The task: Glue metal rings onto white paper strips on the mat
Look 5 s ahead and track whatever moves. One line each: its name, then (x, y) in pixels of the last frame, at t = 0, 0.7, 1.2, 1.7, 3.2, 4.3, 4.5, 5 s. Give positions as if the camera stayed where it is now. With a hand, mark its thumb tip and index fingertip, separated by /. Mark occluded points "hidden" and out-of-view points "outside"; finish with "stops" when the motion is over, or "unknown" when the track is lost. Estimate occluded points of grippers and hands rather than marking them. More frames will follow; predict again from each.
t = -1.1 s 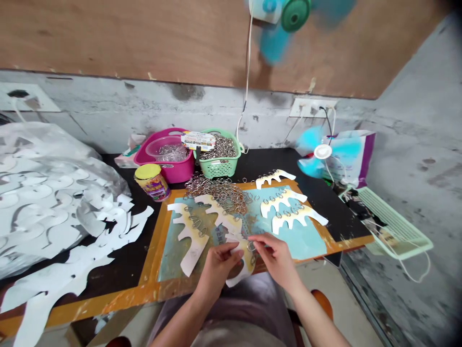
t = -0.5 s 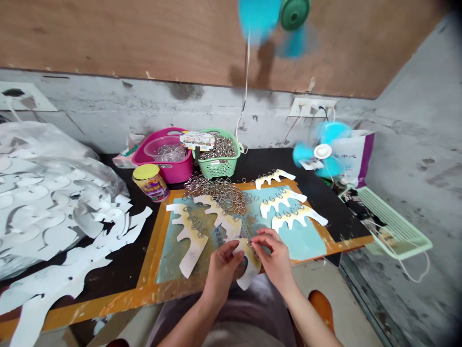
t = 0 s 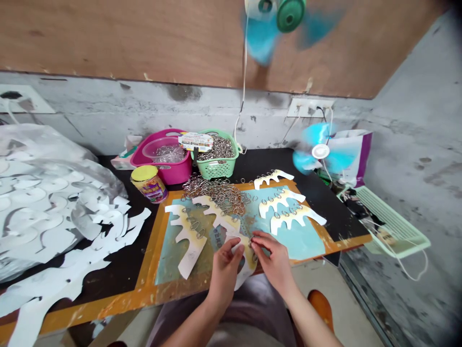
white paper strip with yellow glue and metal rings: (247, 255) (263, 247) (266, 248) (268, 248) stops
left hand: (245, 244)/(240, 241) (244, 279)/(231, 258) (258, 243)/(267, 228) (261, 243)/(266, 247) (266, 244)/(268, 247) (265, 244)/(270, 248) (268, 242)/(268, 242) (264, 245)/(267, 243)
right hand: (253, 243)/(249, 243) (268, 239)/(265, 246) (267, 240)/(267, 244) (274, 246)/(268, 244) (274, 247)/(275, 252) (279, 255)/(269, 241) (278, 255)/(270, 238) (279, 259)/(269, 248)

